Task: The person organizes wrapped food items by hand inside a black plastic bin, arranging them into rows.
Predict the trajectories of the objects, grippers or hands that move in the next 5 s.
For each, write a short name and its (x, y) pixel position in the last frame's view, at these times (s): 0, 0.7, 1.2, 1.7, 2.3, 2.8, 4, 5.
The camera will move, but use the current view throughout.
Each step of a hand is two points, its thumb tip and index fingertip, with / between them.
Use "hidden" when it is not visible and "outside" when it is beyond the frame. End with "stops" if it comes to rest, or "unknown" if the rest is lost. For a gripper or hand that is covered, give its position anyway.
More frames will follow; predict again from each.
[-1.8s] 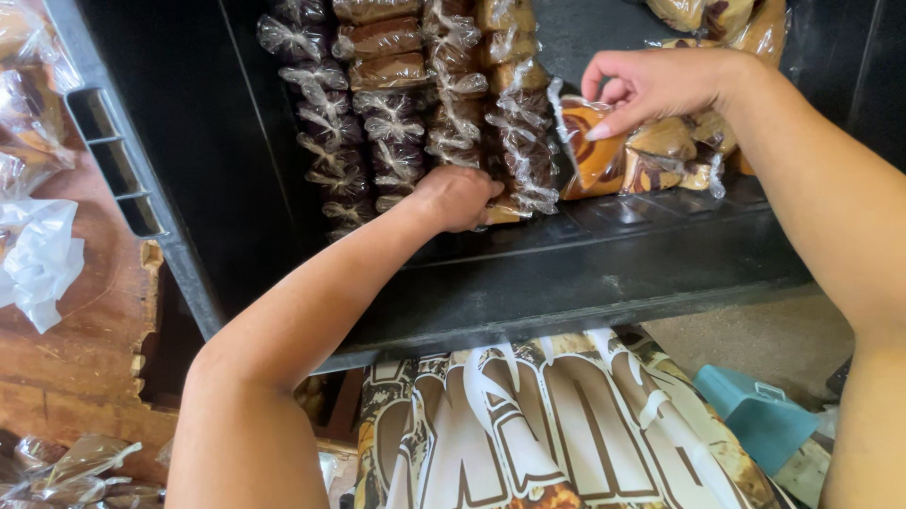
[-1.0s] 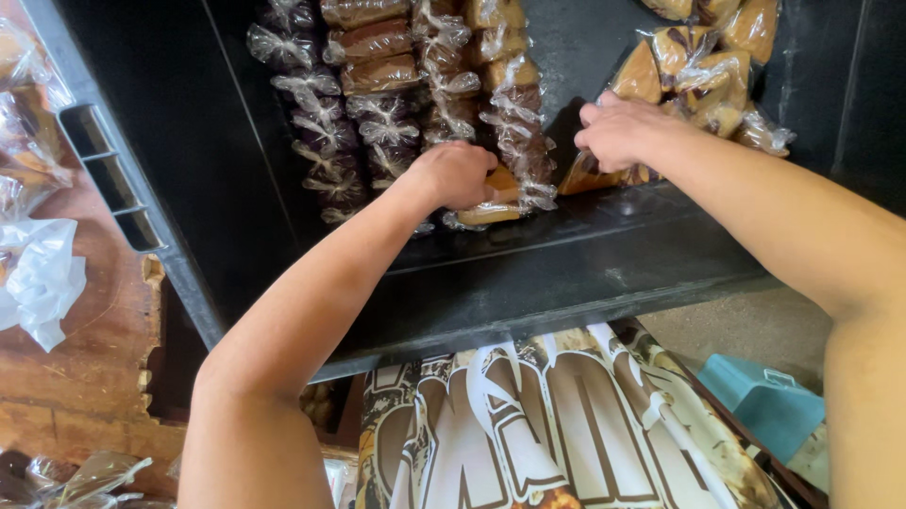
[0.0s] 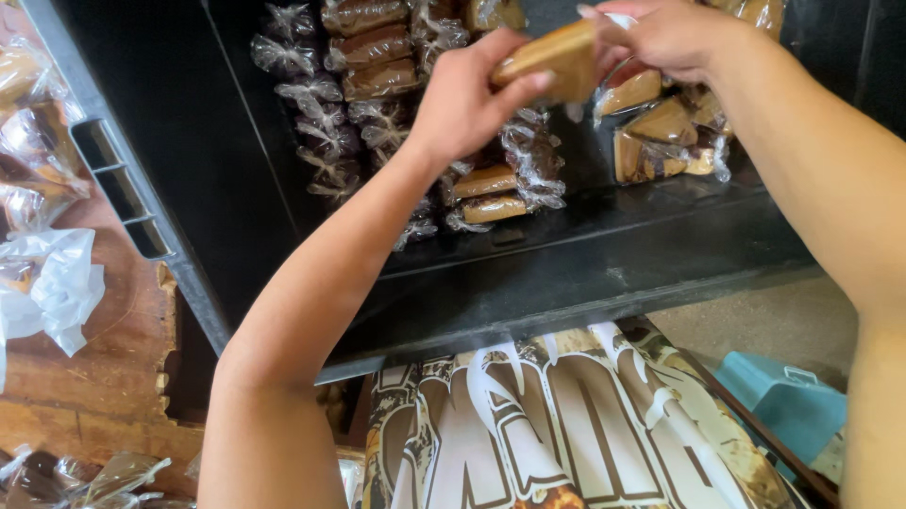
wrapped triangular orange marble cake slice: (552, 62) (495, 148) (458, 126) (465, 140) (492, 130) (499, 158) stops
wrapped yellow marble cake slice: (630, 91) (607, 71) (603, 62) (586, 75) (585, 80) (584, 68) (494, 98) (504, 135)
wrapped yellow marble cake slice: hidden hidden hidden hidden hidden hidden (689, 48) (591, 43)
left hand: (550, 90)/(545, 39) (490, 144)/(482, 130) (443, 54)/(481, 70) (425, 46)/(513, 125) (472, 151)/(481, 112) (472, 184)/(513, 166) (476, 122)/(489, 72) (508, 131)/(495, 60)
right hand: (586, 21)/(572, 44) (618, 75)/(626, 44) (614, 62)/(621, 35) (595, 72)/(599, 46) (597, 75)/(602, 51) (596, 63)/(598, 45) (555, 123)/(553, 120) (580, 64)/(595, 10)

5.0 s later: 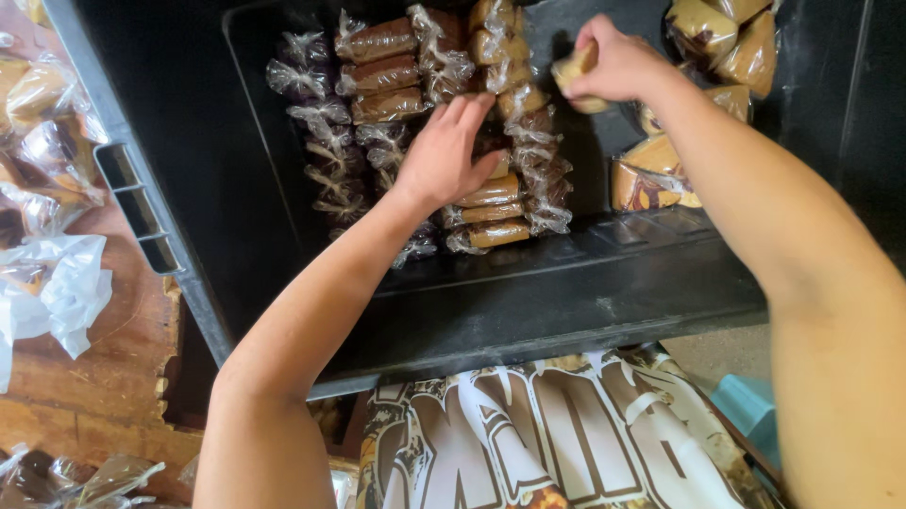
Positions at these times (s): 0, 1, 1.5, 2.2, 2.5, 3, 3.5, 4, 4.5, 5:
wrapped yellow marble cake slice: (578, 76) (489, 125) stops
wrapped yellow cake wedge: (702, 25) (680, 18) (621, 38) (483, 39) (477, 59) (479, 88) (488, 97) (489, 86) stops
wrapped marble cake wedge: hidden (628, 96) (628, 96) (628, 96) (628, 96) (591, 103) (550, 61) (458, 30) (484, 62) (490, 50)
wrapped golden cake wedge: hidden hidden hidden hidden (711, 10) (711, 10) (711, 10) (711, 10) (711, 10) (616, 32)
left hand: (499, 159)/(487, 93) (503, 161)/(489, 103) (495, 127)/(481, 51) (478, 49)/(464, 30) (475, 88)/(455, 48) (465, 98)/(468, 82) (489, 118)/(484, 63) (456, 66)/(451, 15) (511, 90)/(478, 36) (520, 91)/(490, 13)
right hand: (570, 94)/(583, 44) (664, 57)/outside (621, 37)/(637, 0) (601, 10)/(581, 16) (601, 31)/(606, 7) (608, 123)/(593, 73) (577, 63)/(536, 44) (556, 29)/(570, 24) (577, 43)/(596, 27) (610, 23)/(614, 12)

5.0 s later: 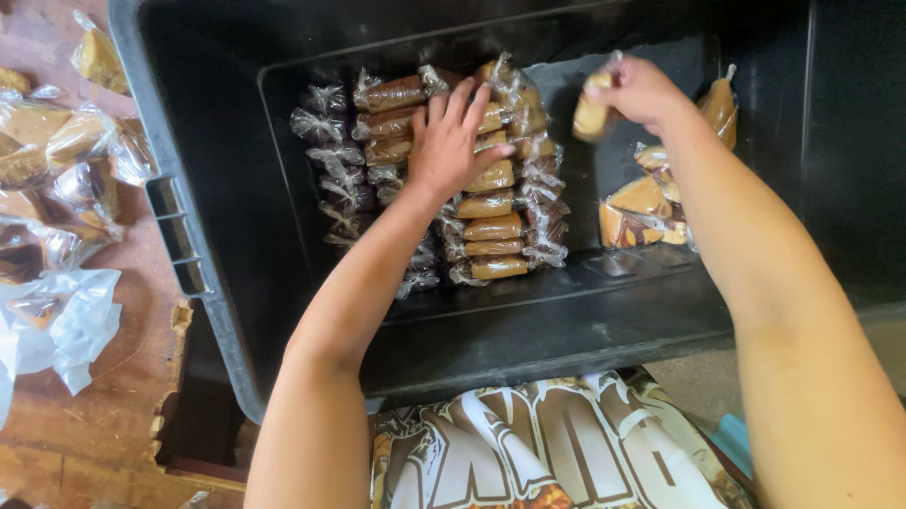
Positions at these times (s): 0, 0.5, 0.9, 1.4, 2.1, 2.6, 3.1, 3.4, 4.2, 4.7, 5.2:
wrapped golden cake wedge: (593, 106) (453, 74) (474, 92) hidden hidden hidden hidden hidden (456, 81) stops
wrapped golden marble cake wedge: (719, 110) (689, 107) (675, 105) (538, 88) (565, 123) (551, 125) (566, 123) stops
left hand: (509, 151)/(483, 85) (452, 95)/(437, 51) (490, 111)/(463, 74) (498, 140)/(472, 95) (508, 128)/(470, 79) (503, 126)/(477, 67) (527, 112)/(493, 59) (508, 99)/(493, 67) (549, 135)/(525, 88) (548, 142)/(531, 94) (548, 137)/(532, 95)
right hand: (589, 93)/(592, 83) (653, 74)/(688, 48) (662, 134)/(707, 96) (557, 80)/(540, 75) (548, 145)/(566, 132) (539, 148)/(563, 132) (590, 112)/(600, 92) (661, 107)/(658, 77) outside outside outside

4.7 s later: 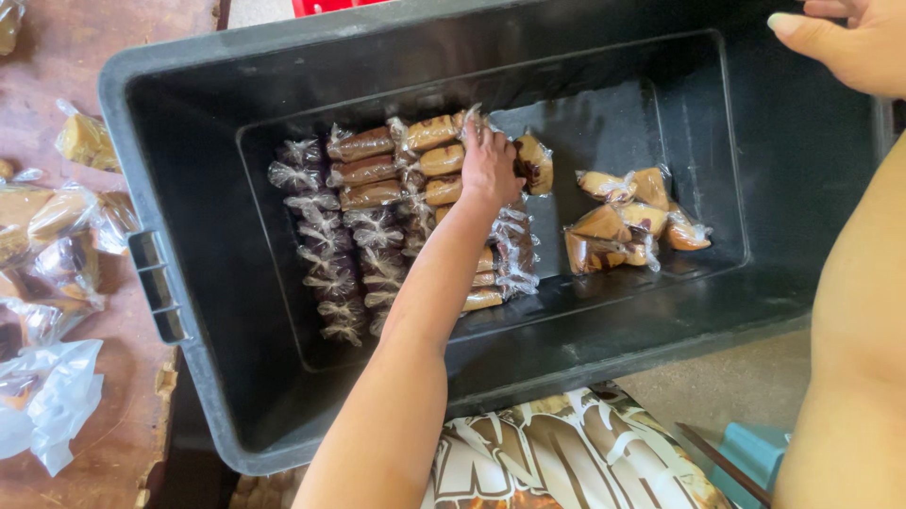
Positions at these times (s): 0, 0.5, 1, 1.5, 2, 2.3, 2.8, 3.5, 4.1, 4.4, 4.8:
wrapped golden marble cake wedge: (535, 164) (535, 164) (535, 164) (535, 164) (535, 164) (535, 164) (535, 164) (541, 174) (531, 189) (525, 190) (536, 219)
wrapped pale marble cake slice: (604, 185) (604, 185) (604, 185) (604, 185) (604, 185) (604, 185) (604, 185) (604, 185) (604, 185) (550, 234) (544, 284)
left hand: (524, 183)/(506, 142) (524, 179)/(507, 143) (526, 178)/(508, 143) (525, 178)/(508, 143) (523, 183)/(506, 151) (523, 188)/(514, 151) (535, 283)/(540, 250) (531, 265)/(526, 246) (546, 179)/(520, 166) (523, 162)/(498, 157) (531, 204)/(517, 191)
right hand: (784, 35)/(794, 33) (728, 32)/outside (706, 40)/outside (689, 62)/(697, 15) (667, 121)/(683, 94) (623, 157)/(649, 134) (585, 179)/(594, 167) (550, 190)/(558, 160) (556, 204)/(565, 187) (566, 254)/(541, 227) (554, 269)/(582, 267)

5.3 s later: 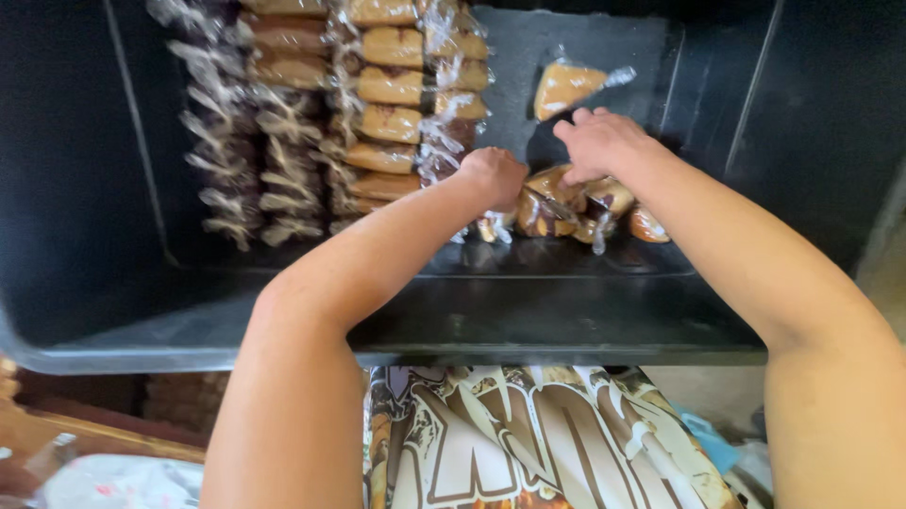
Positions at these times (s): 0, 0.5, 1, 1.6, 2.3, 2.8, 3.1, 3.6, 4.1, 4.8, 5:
wrapped golden marble cake wedge: (524, 149) (518, 169) (513, 191) stops
wrapped triangular golden cake slice: (566, 88) (566, 88) (562, 52) (513, 162) stops
wrapped triangular yellow marble cake slice: (555, 184) (605, 75) (608, 67) (613, 55) (613, 55) (599, 66) (577, 82) (528, 98) (522, 101) stops
wrapped yellow marble cake wedge: (609, 198) (609, 198) (609, 198) (631, 169) (518, 109) (519, 127) (512, 134) stops
wrapped chocolate-streaked cake triangle: (544, 216) (544, 216) (544, 216) (544, 216) (544, 216) (544, 216) (544, 216) (544, 216) (566, 172) (525, 35) (523, 37)
small wrapped marble cake slice: (592, 230) (592, 230) (592, 230) (592, 230) (592, 230) (592, 230) (592, 230) (592, 230) (592, 230) (592, 230) (612, 216)
left hand: (513, 199)/(513, 183) (521, 222)/(537, 198) (545, 113)/(529, 61) (529, 158)/(506, 147) (515, 148)/(533, 88) (518, 130)/(524, 117) (511, 132)/(509, 122) (514, 96)/(527, 73) (534, 92)/(528, 86) (530, 73)/(526, 25) (530, 75)/(528, 22)
right hand: (567, 187)/(564, 136) (605, 121)/(603, 69) (602, 70)/(596, 26) (610, 162)/(623, 116) (551, 99)/(549, 109) (623, 98)/(605, 46) (594, 87)/(581, 65) (561, 118)/(553, 126) (574, 193)/(563, 170) (611, 232)/(579, 199) (619, 219)/(582, 183)

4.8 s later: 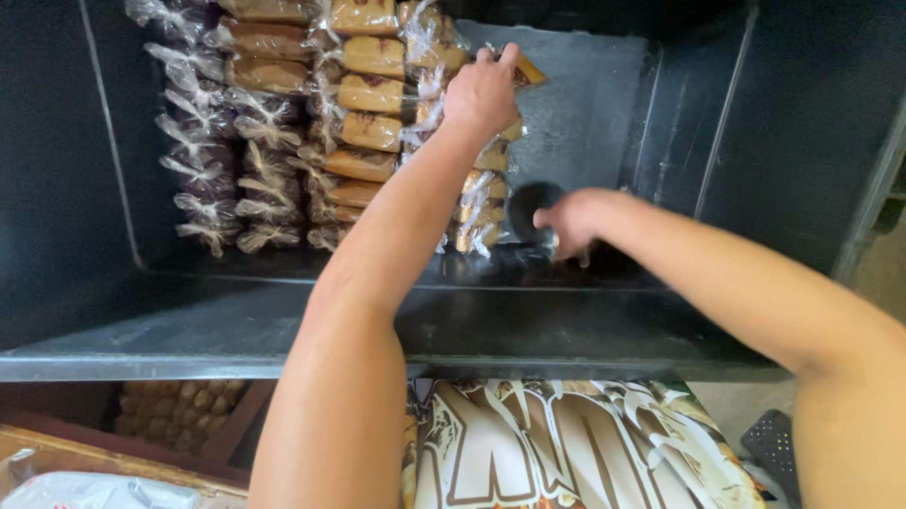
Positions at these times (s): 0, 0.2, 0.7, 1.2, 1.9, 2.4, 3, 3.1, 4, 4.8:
wrapped chocolate-streaked cake triangle: (524, 72) (525, 75) (530, 88) (516, 96) stops
small wrapped marble cake slice: (569, 247) (581, 248) (589, 234) (563, 64) (523, 63) (529, 89) hidden hidden hidden (441, 91)
wrapped orange-crusted cake slice: (638, 223) (638, 223) (638, 223) (638, 223) (631, 236) (604, 61) (520, 36) hidden hidden (429, 64)
left hand: (503, 103)/(504, 58) (503, 105)/(506, 56) (526, 97)/(522, 71) (529, 89)/(519, 6) (510, 57)/(520, 26) (512, 83)/(509, 65) (508, 20)/outside (515, 9)/outside (544, 43)/(531, 7) (340, 74)/(309, 14)
right hand: (566, 260)/(537, 226) (573, 248)/(540, 211) (566, 225)/(556, 174) (568, 71)/(580, 40) (606, 231)/(602, 204) (605, 45)/(586, 49) (529, 62)/(563, 40) (479, 67)/(515, 24) (510, 86)/(517, 85) (497, 230)/(520, 195)

